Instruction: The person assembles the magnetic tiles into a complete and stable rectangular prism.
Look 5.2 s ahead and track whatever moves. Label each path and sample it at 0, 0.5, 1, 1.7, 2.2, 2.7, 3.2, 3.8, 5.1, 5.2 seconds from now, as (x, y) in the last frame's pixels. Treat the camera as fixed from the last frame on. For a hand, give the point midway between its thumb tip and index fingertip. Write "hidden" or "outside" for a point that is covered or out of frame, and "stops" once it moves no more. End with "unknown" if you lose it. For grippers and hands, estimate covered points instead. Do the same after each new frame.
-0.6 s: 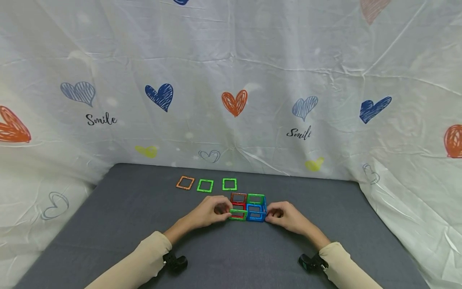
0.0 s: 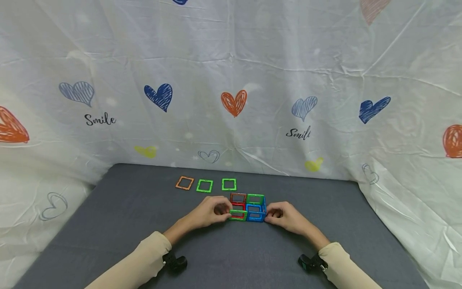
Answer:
left hand: (230, 215) (220, 214) (208, 209) (195, 204) (193, 199) (194, 195) (186, 189) (181, 188) (176, 191) (175, 191)

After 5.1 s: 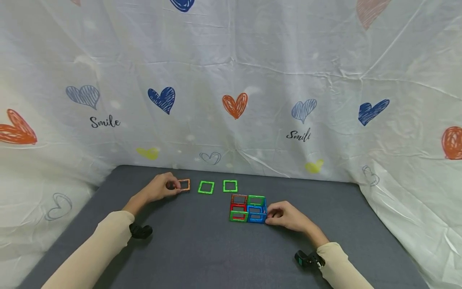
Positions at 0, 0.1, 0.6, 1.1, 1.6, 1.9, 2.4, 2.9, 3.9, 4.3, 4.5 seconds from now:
orange and blue square magnetic tile: (182, 185) (182, 186) (179, 187) (179, 186) (183, 194) (185, 194) (187, 197) (194, 199) (217, 204) (221, 205) (223, 206)
left hand: (178, 192) (177, 192) (175, 194) (174, 193) (176, 191) (179, 192) (181, 195) (188, 198) (213, 202) (217, 203) (219, 203)

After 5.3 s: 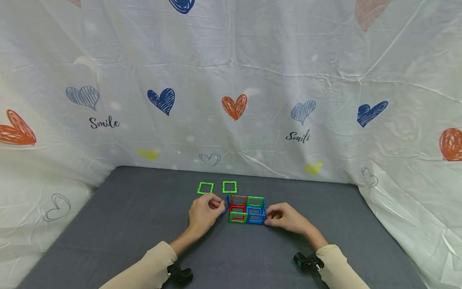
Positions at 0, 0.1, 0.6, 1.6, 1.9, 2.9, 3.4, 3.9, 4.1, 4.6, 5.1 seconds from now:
left hand: (222, 203) (222, 204) (225, 204) (227, 205) (227, 206) (229, 206) (230, 208) (220, 207) (215, 206) (204, 202) (200, 199)

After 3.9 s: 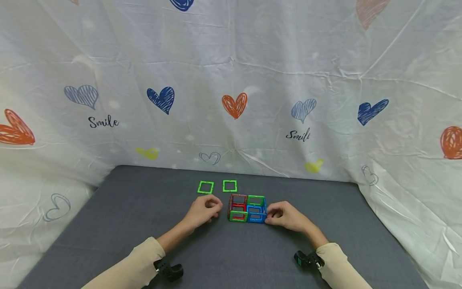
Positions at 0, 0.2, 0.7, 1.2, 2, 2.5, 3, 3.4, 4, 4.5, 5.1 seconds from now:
left hand: (220, 206) (215, 205) (204, 201) (200, 198) (204, 194) (203, 191) (202, 194) (201, 195) (201, 197) (199, 199) (203, 199)

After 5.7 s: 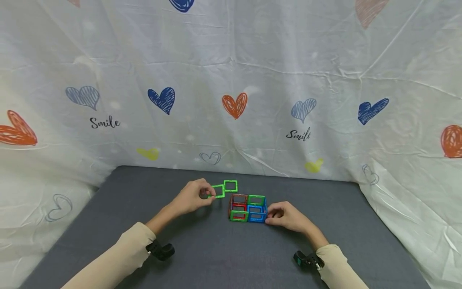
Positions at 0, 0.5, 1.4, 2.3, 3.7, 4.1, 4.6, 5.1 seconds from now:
green square magnetic tile: (217, 191) (225, 193) (242, 197) (255, 202) stops
left hand: (213, 200) (221, 201) (238, 204) (251, 210) (253, 207) (240, 202) (218, 200) (208, 202)

